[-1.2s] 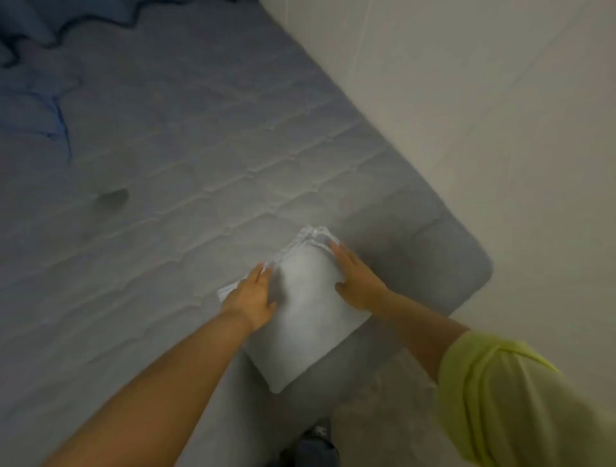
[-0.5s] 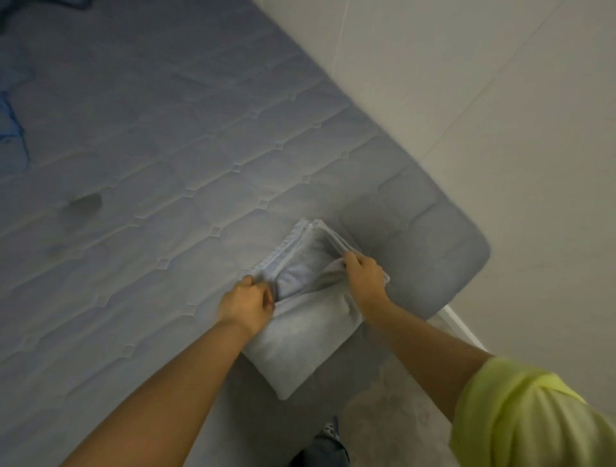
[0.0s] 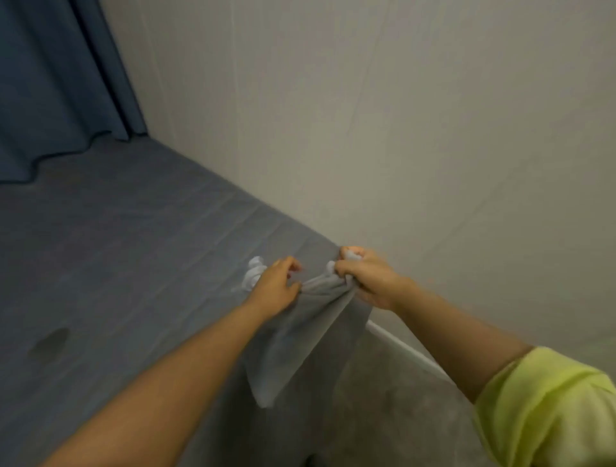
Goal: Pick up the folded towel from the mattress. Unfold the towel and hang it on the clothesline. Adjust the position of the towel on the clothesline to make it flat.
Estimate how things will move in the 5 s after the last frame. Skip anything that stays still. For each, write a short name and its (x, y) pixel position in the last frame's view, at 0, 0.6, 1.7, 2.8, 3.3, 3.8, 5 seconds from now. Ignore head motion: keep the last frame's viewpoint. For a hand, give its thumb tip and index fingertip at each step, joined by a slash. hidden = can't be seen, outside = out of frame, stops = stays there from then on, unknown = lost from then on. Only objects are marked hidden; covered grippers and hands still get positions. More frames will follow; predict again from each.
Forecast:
light blue towel: (294, 325) (534, 329) hidden hidden hidden hidden hidden
left hand: (296, 284)/(297, 275) (503, 253)/(493, 252) unknown
right hand: (337, 274)/(355, 267) outside unknown

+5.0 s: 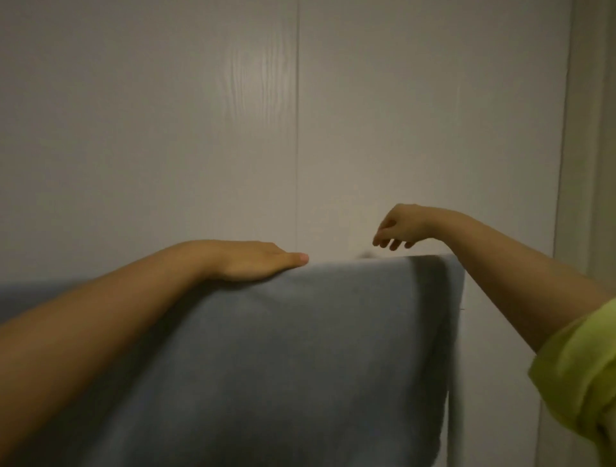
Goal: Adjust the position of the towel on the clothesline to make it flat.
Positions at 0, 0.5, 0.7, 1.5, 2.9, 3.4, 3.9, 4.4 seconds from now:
light blue towel: (269, 361) (269, 361) (119, 405) outside outside outside outside outside
left hand: (307, 254)/(297, 274) (112, 242)/(126, 252) outside outside outside outside outside (95, 268)/(99, 269)
right hand: (378, 238)/(377, 246) (125, 234)/(118, 232) outside outside outside outside outside (171, 276)/(189, 265)

